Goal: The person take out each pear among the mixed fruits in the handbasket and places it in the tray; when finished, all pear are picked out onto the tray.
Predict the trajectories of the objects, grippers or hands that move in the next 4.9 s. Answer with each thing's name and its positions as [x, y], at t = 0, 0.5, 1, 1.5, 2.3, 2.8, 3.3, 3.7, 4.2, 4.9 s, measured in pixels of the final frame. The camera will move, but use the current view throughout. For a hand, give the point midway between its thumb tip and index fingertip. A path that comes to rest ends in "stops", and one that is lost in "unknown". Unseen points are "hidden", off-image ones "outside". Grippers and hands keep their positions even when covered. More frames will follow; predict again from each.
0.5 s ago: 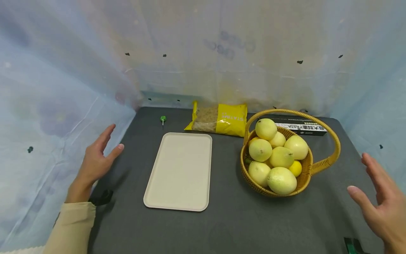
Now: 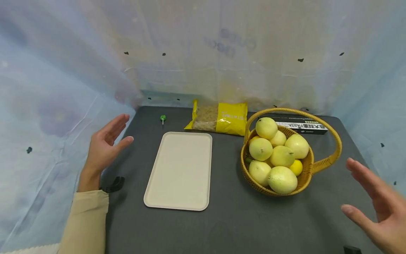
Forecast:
pale yellow-green pear: [282, 180] [282, 180] [282, 180] [282, 180] [282, 180] [279, 174] [266, 156] [248, 147] [221, 128] [179, 120]
left hand: [124, 128] [143, 127] [150, 135] [158, 140] [159, 143] unknown
right hand: [344, 181] [309, 188] [288, 183] [282, 182] [278, 181] [276, 174] [265, 157] [247, 148] [219, 126] [176, 118]

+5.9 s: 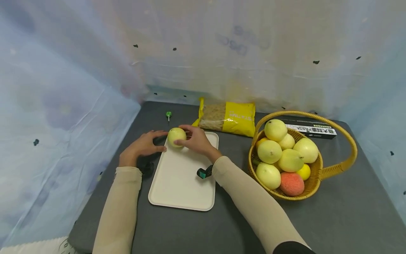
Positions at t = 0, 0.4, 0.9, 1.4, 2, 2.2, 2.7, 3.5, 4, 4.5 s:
pale yellow-green pear: [270, 152] [270, 152] [270, 152] [270, 152] [270, 152] [270, 152] [270, 152] [264, 151] [266, 152] [260, 153]
right hand: [173, 135] [172, 134] [177, 139] [194, 160] [249, 170] [272, 170] [280, 155] [261, 152] stops

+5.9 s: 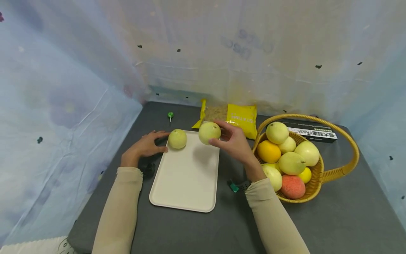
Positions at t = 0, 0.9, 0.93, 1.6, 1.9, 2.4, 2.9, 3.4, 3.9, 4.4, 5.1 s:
pale yellow-green pear: [209, 133] [196, 141] stops
pale yellow-green pear: [292, 163] [292, 163] [292, 163] [292, 163] [292, 163] [292, 163] [292, 163] [292, 163] [292, 161] [291, 161] [268, 150]
right hand: [208, 131] [193, 138] [193, 137] [199, 141] [209, 152] [262, 160] [289, 165] [293, 162] [288, 159] [286, 159] [264, 150]

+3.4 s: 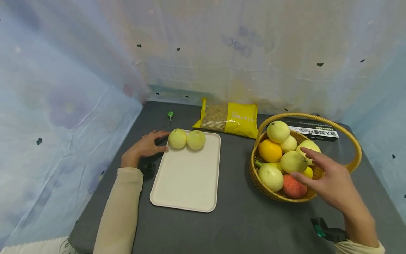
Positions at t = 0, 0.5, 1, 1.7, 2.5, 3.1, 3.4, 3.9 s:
pale yellow-green pear: [293, 162] [292, 161] [291, 161] [268, 150] [219, 149] [192, 151] [184, 152] [176, 156]
right hand: [294, 162] [289, 159] [287, 158] [265, 150] [216, 149] [187, 151] [179, 152] [171, 155]

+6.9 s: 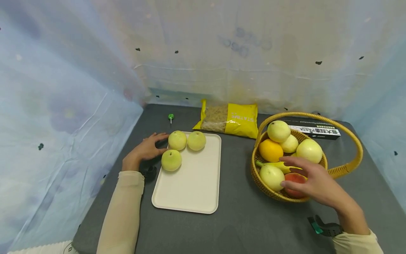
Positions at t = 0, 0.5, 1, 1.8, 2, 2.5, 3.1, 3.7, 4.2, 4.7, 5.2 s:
pale yellow-green pear: [272, 177] [272, 177] [273, 177] [275, 171] [275, 168] [256, 159] [222, 156] [200, 160] [193, 163] stops
right hand: [278, 173] [268, 176] [265, 176] [272, 170] [271, 167] [253, 160] [217, 157] [196, 160] [189, 163] [189, 163] [220, 165]

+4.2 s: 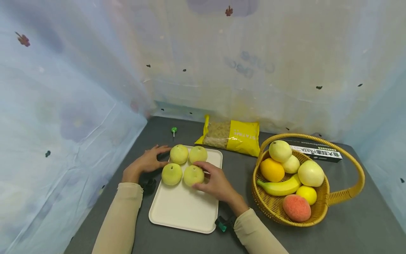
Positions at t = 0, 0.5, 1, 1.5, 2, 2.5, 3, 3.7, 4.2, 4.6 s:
pale yellow-green pear: [280, 151] [280, 151] [280, 151] [280, 151] [280, 151] [280, 151] [280, 151] [285, 165] [271, 183] [251, 183]
right hand: [190, 176] [190, 176] [221, 180] [276, 172] [286, 155] [277, 149] [274, 149] [281, 164] [268, 183] [249, 183]

